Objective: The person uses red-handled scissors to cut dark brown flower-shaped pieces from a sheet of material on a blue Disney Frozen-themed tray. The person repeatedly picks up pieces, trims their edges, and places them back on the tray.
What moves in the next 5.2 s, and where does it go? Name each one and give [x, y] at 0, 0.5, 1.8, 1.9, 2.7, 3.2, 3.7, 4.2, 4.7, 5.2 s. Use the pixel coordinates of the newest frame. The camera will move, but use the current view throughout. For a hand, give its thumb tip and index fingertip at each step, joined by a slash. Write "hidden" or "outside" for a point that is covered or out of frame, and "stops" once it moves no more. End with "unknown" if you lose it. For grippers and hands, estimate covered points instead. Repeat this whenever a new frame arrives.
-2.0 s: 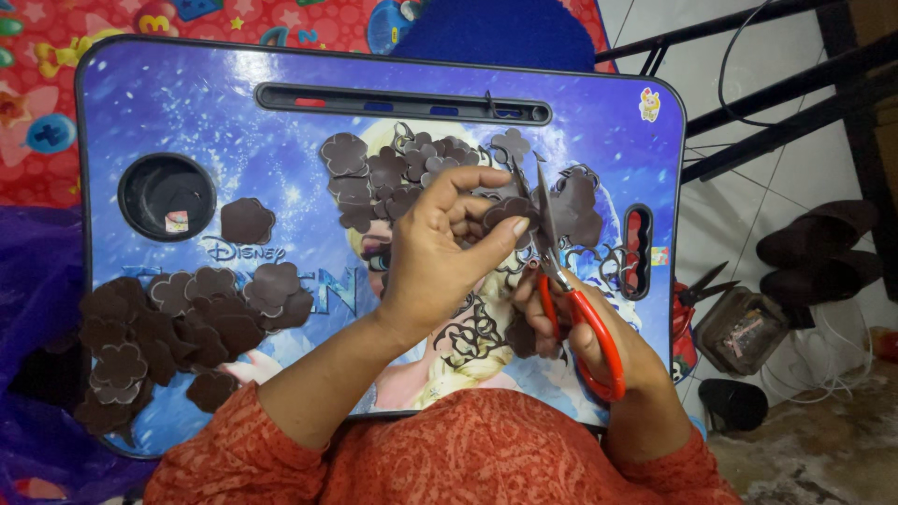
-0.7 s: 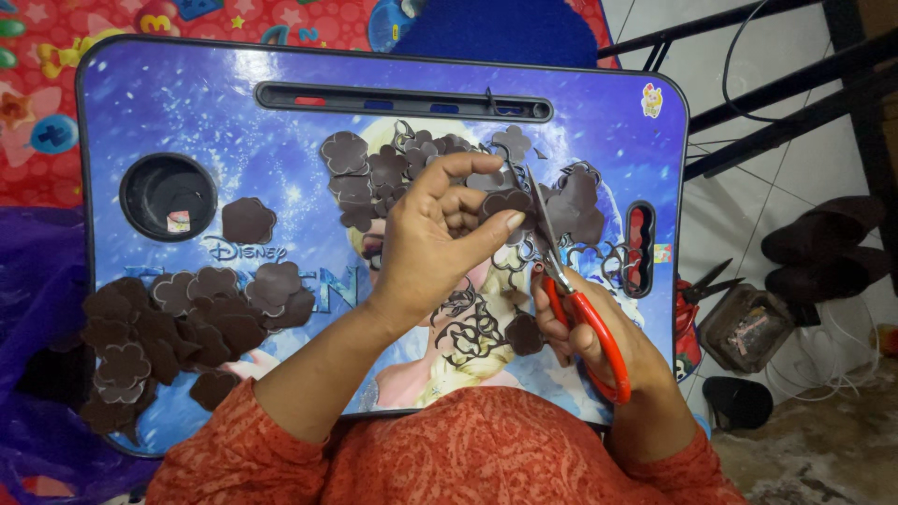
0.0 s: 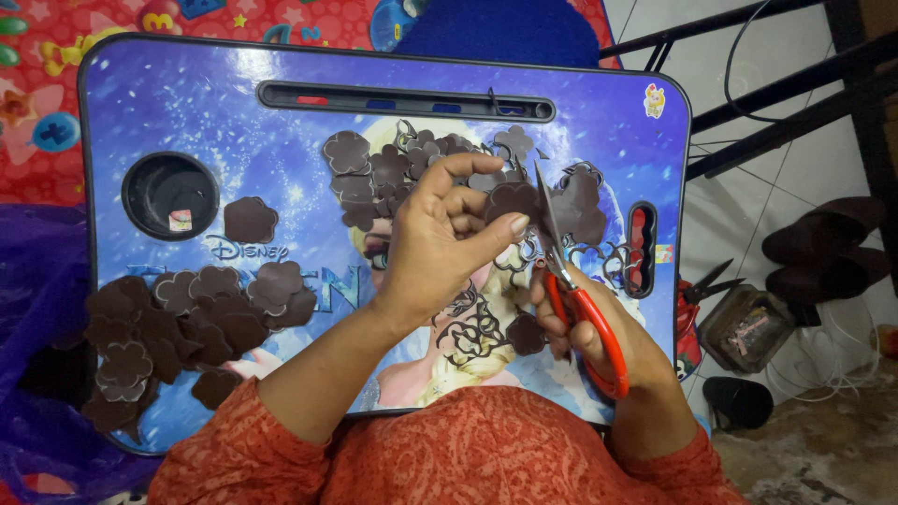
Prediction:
dark brown flower-shaped piece: [512, 206] [513, 209] [513, 200] [522, 212] [537, 223] [528, 232] [522, 238] [514, 237] [505, 235] [497, 224]
left hand: [517, 226]/[498, 168] [516, 228]/[498, 161] [505, 216]/[494, 167] [519, 230]/[512, 187] [519, 229]/[518, 228] [524, 233]/[517, 209] [522, 240]/[516, 210] [511, 234]/[507, 206] [504, 230]/[499, 209] [500, 225]/[489, 191]
right hand: [593, 336]/[532, 298] [600, 339]/[538, 304] [584, 331]/[537, 309] [592, 327]/[531, 302] [598, 328]/[536, 311] [599, 331]/[526, 301] [602, 338]/[533, 308] [602, 342]/[544, 317] [591, 341]/[550, 324] [578, 327]/[553, 324]

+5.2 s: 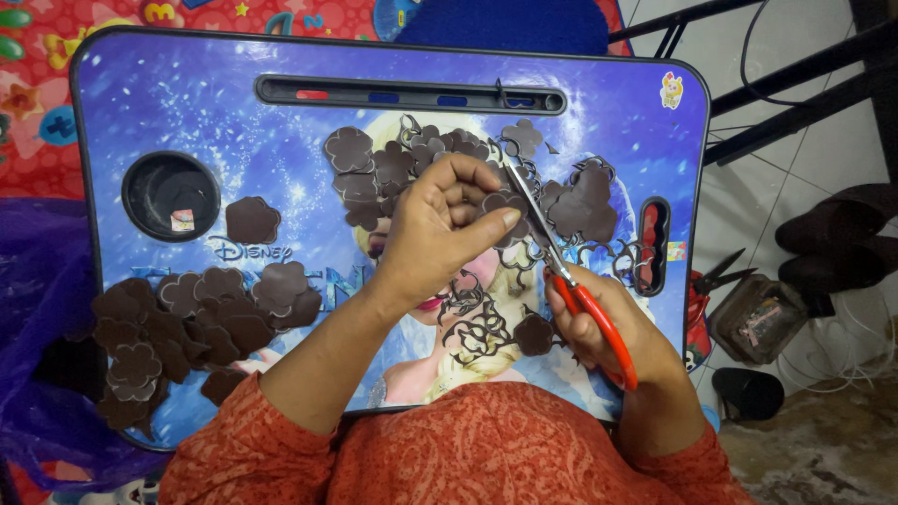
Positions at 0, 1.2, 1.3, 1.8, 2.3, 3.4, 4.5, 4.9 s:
dark brown flower-shaped piece: [504, 216] [512, 212] [512, 212] [511, 212] [508, 210] [516, 204] [511, 193] [532, 209]
left hand: [507, 218]/[496, 182] [523, 216]/[510, 175] [524, 215]/[511, 174] [521, 215]/[510, 172] [516, 216]/[505, 168] [522, 220]/[505, 173] [500, 194]/[482, 148] [523, 221]/[512, 184]
right hand: [587, 322]/[561, 317] [587, 337]/[537, 290] [585, 336]/[540, 294] [593, 337]/[540, 300] [593, 337]/[548, 303] [601, 335]/[545, 300] [574, 335]/[562, 314] [599, 326]/[537, 296]

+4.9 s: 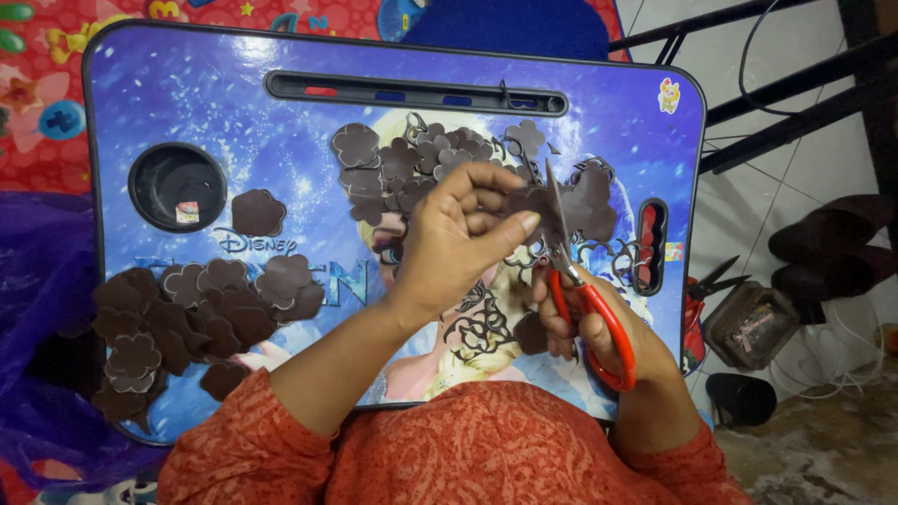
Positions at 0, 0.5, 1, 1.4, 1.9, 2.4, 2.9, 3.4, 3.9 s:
dark brown flower-shaped piece: [533, 210] [536, 220] [532, 215] [537, 226] [536, 224] [530, 225] [512, 214] [519, 220] [521, 222]
left hand: [524, 223]/[514, 186] [540, 235]/[528, 213] [528, 223]/[519, 187] [540, 234]/[534, 200] [537, 233]/[532, 197] [527, 230]/[525, 194] [509, 214]/[507, 183] [522, 220]/[516, 192] [522, 222]/[518, 193]
right hand: [599, 326]/[537, 297] [600, 326]/[541, 301] [607, 326]/[536, 296] [611, 331]/[535, 294] [613, 333]/[544, 304] [616, 334]/[550, 306] [608, 332]/[557, 313] [605, 329]/[529, 292] [604, 338]/[530, 289]

